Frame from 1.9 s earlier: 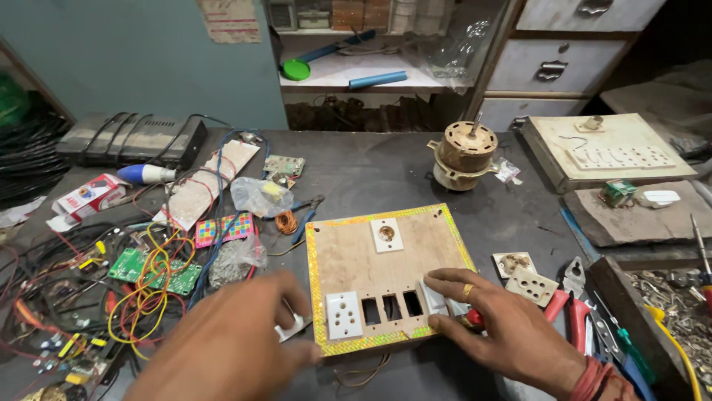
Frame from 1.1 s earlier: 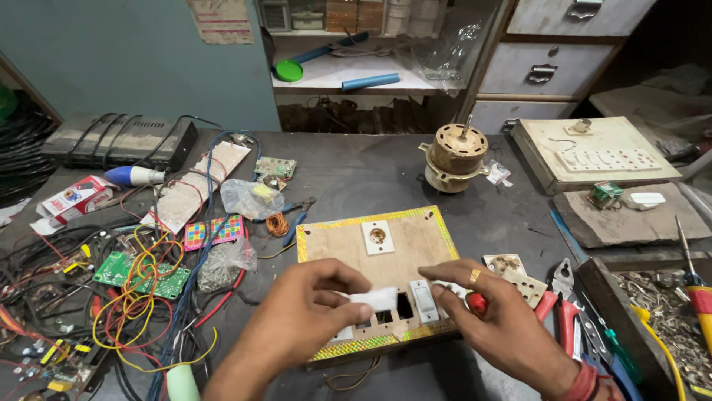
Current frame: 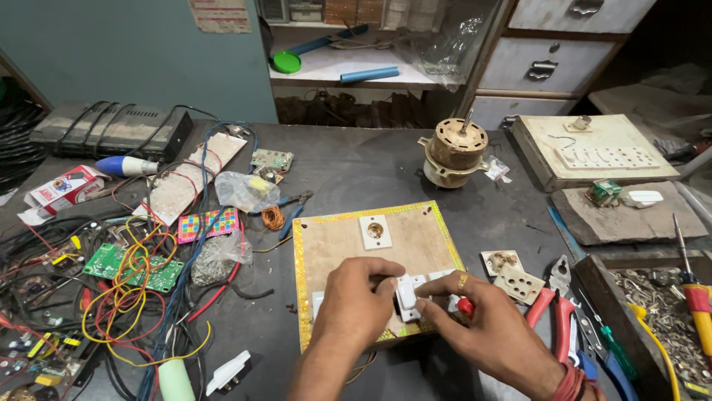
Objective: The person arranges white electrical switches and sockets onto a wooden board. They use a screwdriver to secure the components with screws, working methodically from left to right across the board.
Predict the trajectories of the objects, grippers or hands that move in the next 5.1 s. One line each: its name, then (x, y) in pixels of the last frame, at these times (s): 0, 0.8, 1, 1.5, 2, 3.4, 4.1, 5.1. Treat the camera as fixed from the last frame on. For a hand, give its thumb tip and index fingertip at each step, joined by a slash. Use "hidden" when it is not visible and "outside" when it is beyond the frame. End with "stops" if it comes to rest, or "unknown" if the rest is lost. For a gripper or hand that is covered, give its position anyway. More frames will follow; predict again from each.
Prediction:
white rocker switch: (228, 372) (228, 372) (228, 372) (230, 361) (375, 315) (380, 288) (374, 288) (387, 300)
red-handled screwdriver: (465, 306) (449, 321) (438, 321) (445, 315) (460, 321) (471, 309) (481, 293) (493, 286)
left hand: (392, 280)/(399, 273) (392, 293)/(389, 279) (382, 303)/(379, 285) (228, 385)/(227, 355) (364, 328)/(374, 311) (381, 310)/(386, 264) (386, 299)/(355, 284) (393, 324)/(375, 283)
right hand: (419, 308)/(416, 295) (406, 324)/(401, 288) (405, 325)/(400, 282) (400, 320)/(398, 282) (402, 338)/(395, 311) (416, 314)/(416, 299) (429, 284)/(426, 279) (443, 278)/(440, 274)

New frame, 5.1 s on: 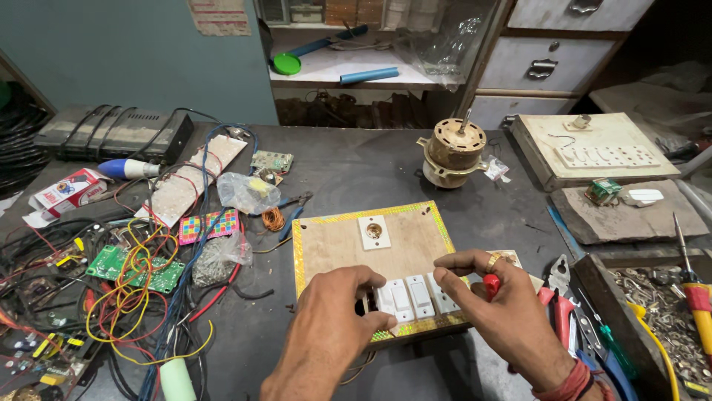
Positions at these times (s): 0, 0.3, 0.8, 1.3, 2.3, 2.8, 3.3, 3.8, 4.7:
red-handled screwdriver: (491, 285) (491, 284) (477, 294) (465, 304) (467, 305) (503, 277) (493, 280) (494, 281) (457, 309)
left hand: (391, 324)/(374, 283) (386, 325)/(370, 291) (386, 328)/(369, 281) (386, 329)/(372, 290) (364, 306)/(355, 276) (160, 320)/(149, 314) (133, 382)/(143, 365) (138, 384)/(143, 370) (376, 279)/(373, 254)
right hand: (441, 278)/(438, 274) (442, 278)/(438, 273) (433, 287)/(430, 278) (419, 305)/(420, 283) (434, 295)/(426, 274) (467, 269)/(470, 261) (451, 273)/(462, 265) (450, 274)/(462, 267) (403, 307)/(395, 286)

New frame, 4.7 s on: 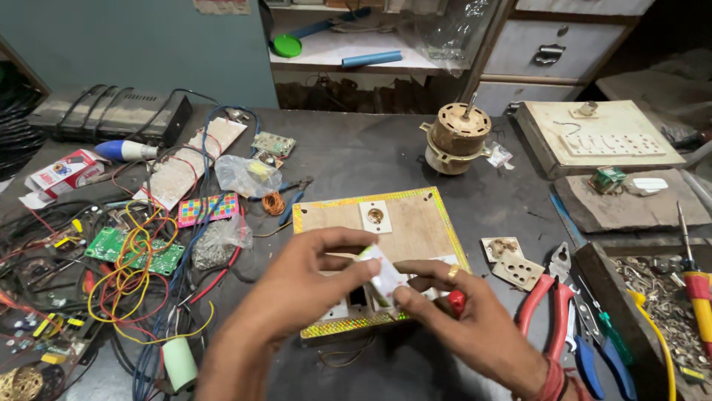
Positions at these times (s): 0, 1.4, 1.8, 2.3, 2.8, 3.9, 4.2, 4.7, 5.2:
red-handled screwdriver: (457, 301) (470, 298) (472, 299) (466, 304) (468, 307) (454, 303) (460, 302) (467, 305) (456, 329)
small white and green carton: (382, 274) (392, 287) (393, 291) (385, 287) (385, 282) (389, 291) (397, 295) (385, 275) (385, 287)
left hand: (377, 270)/(374, 245) (399, 295)/(395, 270) (394, 294)/(399, 280) (380, 279)/(390, 268) (380, 278)/(388, 267) (386, 280)/(399, 281) (388, 285)/(397, 286) (375, 262)/(374, 255) (374, 270)/(376, 271)
right hand: (404, 299)/(395, 278) (424, 289)/(406, 270) (433, 286)/(417, 271) (428, 295)/(417, 291) (422, 297)/(410, 288) (413, 296)/(417, 313) (420, 295)/(417, 312) (417, 292)/(408, 282) (416, 313)/(410, 292)

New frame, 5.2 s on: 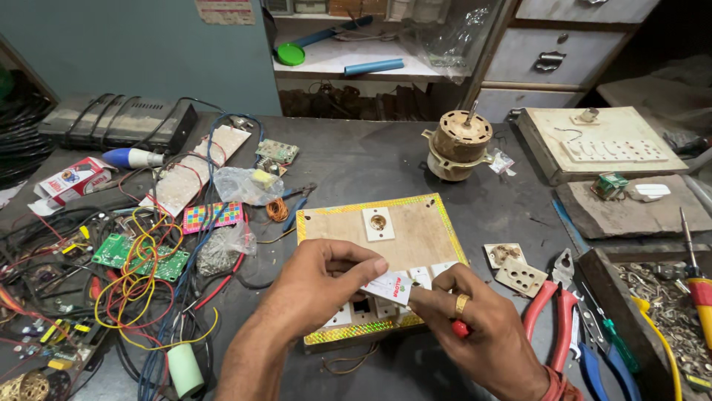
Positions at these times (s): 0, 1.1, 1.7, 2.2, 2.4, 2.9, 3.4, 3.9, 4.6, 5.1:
red-handled screwdriver: (459, 329) (484, 292) (469, 296) (471, 297) (476, 296) (506, 293) (462, 275) (462, 280) outside (499, 231)
small white and green carton: (388, 286) (140, 299) (151, 311) stops
narrow white two-pin socket: hidden (419, 291) (409, 302) (408, 303) (413, 297) (386, 262) (369, 265) (374, 261) (370, 254) (386, 252)
clear plastic bag: (248, 186) (248, 186) (248, 186) (248, 186) (248, 186) (248, 186) (248, 186) (413, 262) (668, 307) hidden
left hand: (378, 270)/(379, 271) (115, 291)/(121, 295) (123, 287)/(105, 288) (410, 296)/(387, 265) (430, 311)/(408, 285) (382, 257)/(393, 255) (362, 254)/(378, 258) (399, 268)/(382, 256) (408, 240)/(389, 251) (383, 246)/(397, 249)
right hand: (419, 312)/(413, 291) (442, 281)/(438, 282) (425, 283)/(416, 299) (428, 284)/(415, 295) (433, 281)/(421, 291) (522, 234)/(487, 253) (468, 246)/(445, 252) (432, 278)/(429, 272) (689, 240)/(692, 248) (509, 249)/(498, 235)

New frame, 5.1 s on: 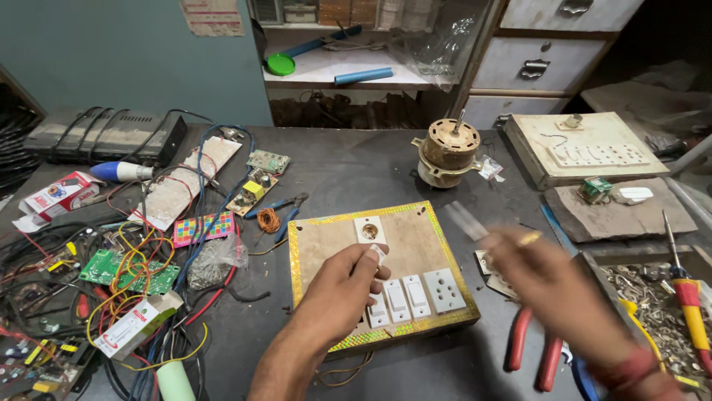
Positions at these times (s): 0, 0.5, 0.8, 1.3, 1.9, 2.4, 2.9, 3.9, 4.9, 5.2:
red-handled screwdriver: (485, 236) (449, 307) (444, 304) (446, 305) (451, 313) (428, 324) (412, 315) (446, 280) (498, 277) (497, 279)
narrow white two-pin socket: (375, 261) (367, 263) (372, 264) (372, 267) (379, 257) (360, 258) (370, 260) (353, 313) (361, 302) (361, 302)
left hand: (372, 255)/(386, 257) (362, 253)/(380, 267) (366, 254)/(383, 272) (367, 257)/(382, 273) (374, 252)/(384, 250) (355, 244)/(374, 249) (363, 248)/(374, 248) (358, 292)/(344, 285) (328, 338)/(282, 251) (326, 354)/(292, 273)
right hand: (495, 254)/(485, 241) (422, 299)/(409, 275) (422, 303)/(409, 279) (424, 305)/(408, 275) (425, 295)/(424, 269) (407, 323)/(385, 284) (405, 331)/(383, 286) (439, 281)/(428, 277) (459, 273)/(486, 278) (457, 286)/(486, 285)

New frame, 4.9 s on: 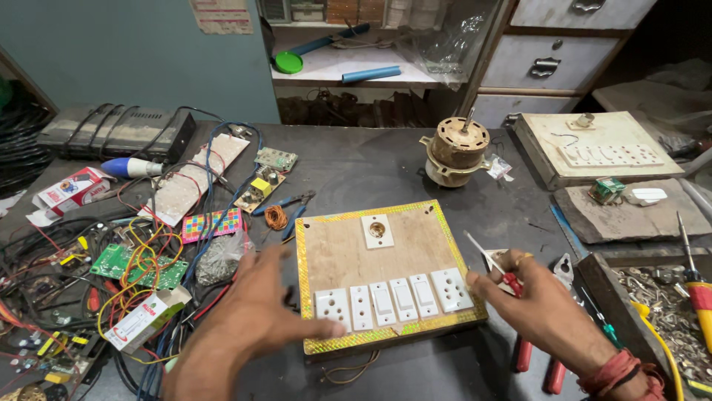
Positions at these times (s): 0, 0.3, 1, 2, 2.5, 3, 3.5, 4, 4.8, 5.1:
red-handled screwdriver: (506, 278) (505, 280) (476, 294) (457, 300) (471, 291) (471, 289) (508, 284) (508, 281) (502, 274) (473, 271)
left hand: (334, 337)/(289, 249) (332, 353)/(298, 271) (372, 339)/(363, 281) (387, 330)/(380, 270) (386, 334)/(381, 275) (385, 336)/(376, 274) (367, 337)/(356, 282) (348, 335)/(336, 278) (325, 268)/(317, 259) (340, 283)/(315, 243)
right hand: (467, 274)/(493, 279) (464, 287)/(493, 286) (443, 315)/(445, 284) (420, 323)/(410, 281) (424, 306)/(422, 274) (437, 311)/(429, 277) (474, 307)/(491, 291) (479, 306)/(480, 284) (474, 262)/(476, 258) (453, 272)/(449, 252)

